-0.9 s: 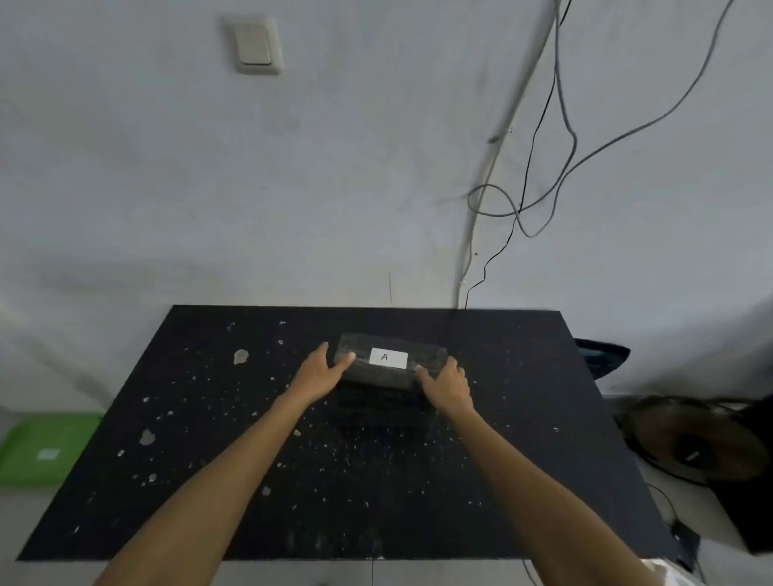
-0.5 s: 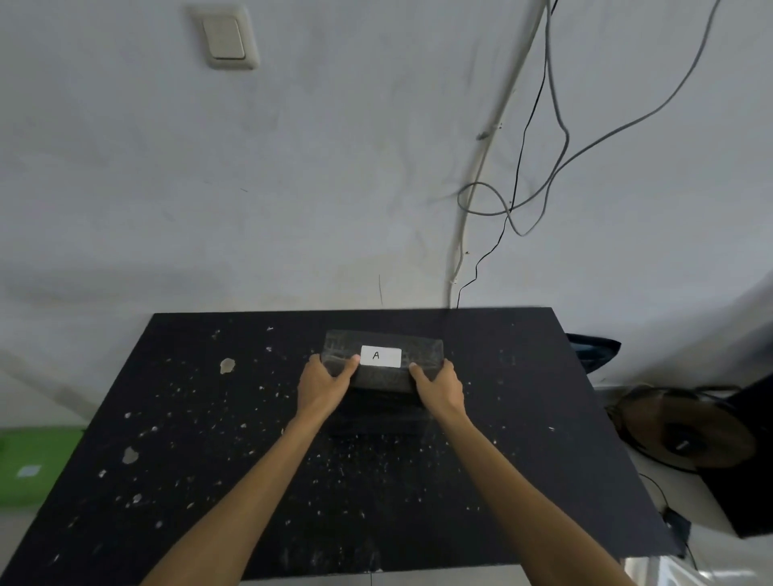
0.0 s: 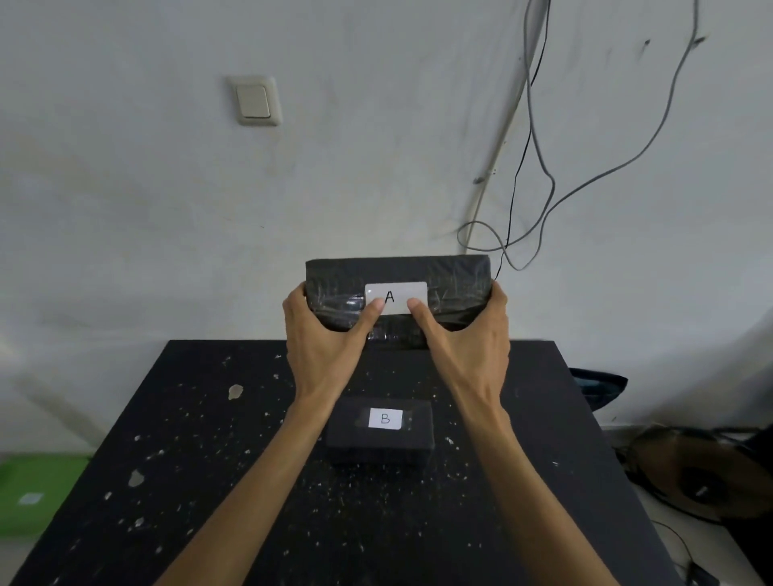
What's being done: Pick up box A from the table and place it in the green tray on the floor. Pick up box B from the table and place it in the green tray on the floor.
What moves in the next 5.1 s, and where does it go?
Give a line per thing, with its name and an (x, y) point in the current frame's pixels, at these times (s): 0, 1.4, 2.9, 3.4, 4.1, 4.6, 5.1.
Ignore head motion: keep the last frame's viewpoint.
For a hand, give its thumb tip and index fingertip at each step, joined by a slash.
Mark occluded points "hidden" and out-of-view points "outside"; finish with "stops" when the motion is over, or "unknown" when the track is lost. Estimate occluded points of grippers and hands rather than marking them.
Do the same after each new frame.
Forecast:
black box labeled A: (397, 300) (25, 414) (170, 477) (171, 484) (176, 486) (176, 486) hidden
left hand: (381, 301)/(320, 282) outside (104, 479)/(104, 459) (115, 484)/(113, 461) outside/(8, 395) (65, 422)/(95, 403) (231, 481)/(251, 436)
right hand: (412, 300)/(485, 276) outside/(2, 402) (138, 469)/(159, 458) (134, 477)/(158, 468) (15, 374)/(49, 371) (73, 460)/(123, 447) (249, 531)/(270, 535)

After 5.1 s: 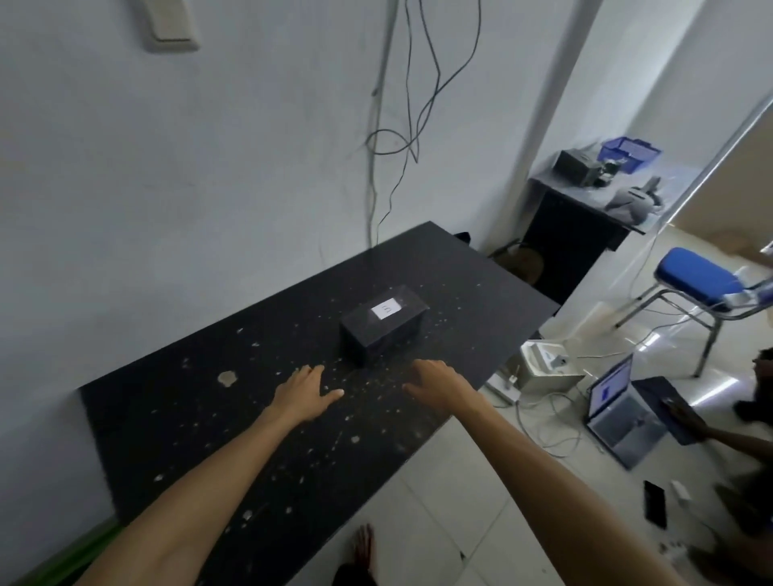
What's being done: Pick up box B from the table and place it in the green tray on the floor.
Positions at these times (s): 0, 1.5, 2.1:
black box labeled B: (384, 321) (431, 250) (420, 215)
left hand: (343, 391)/(318, 366) (448, 278)/(409, 219) (430, 203)/(379, 180)
right hand: (403, 387)/(411, 385) (466, 217)/(453, 227) (470, 180)/(451, 182)

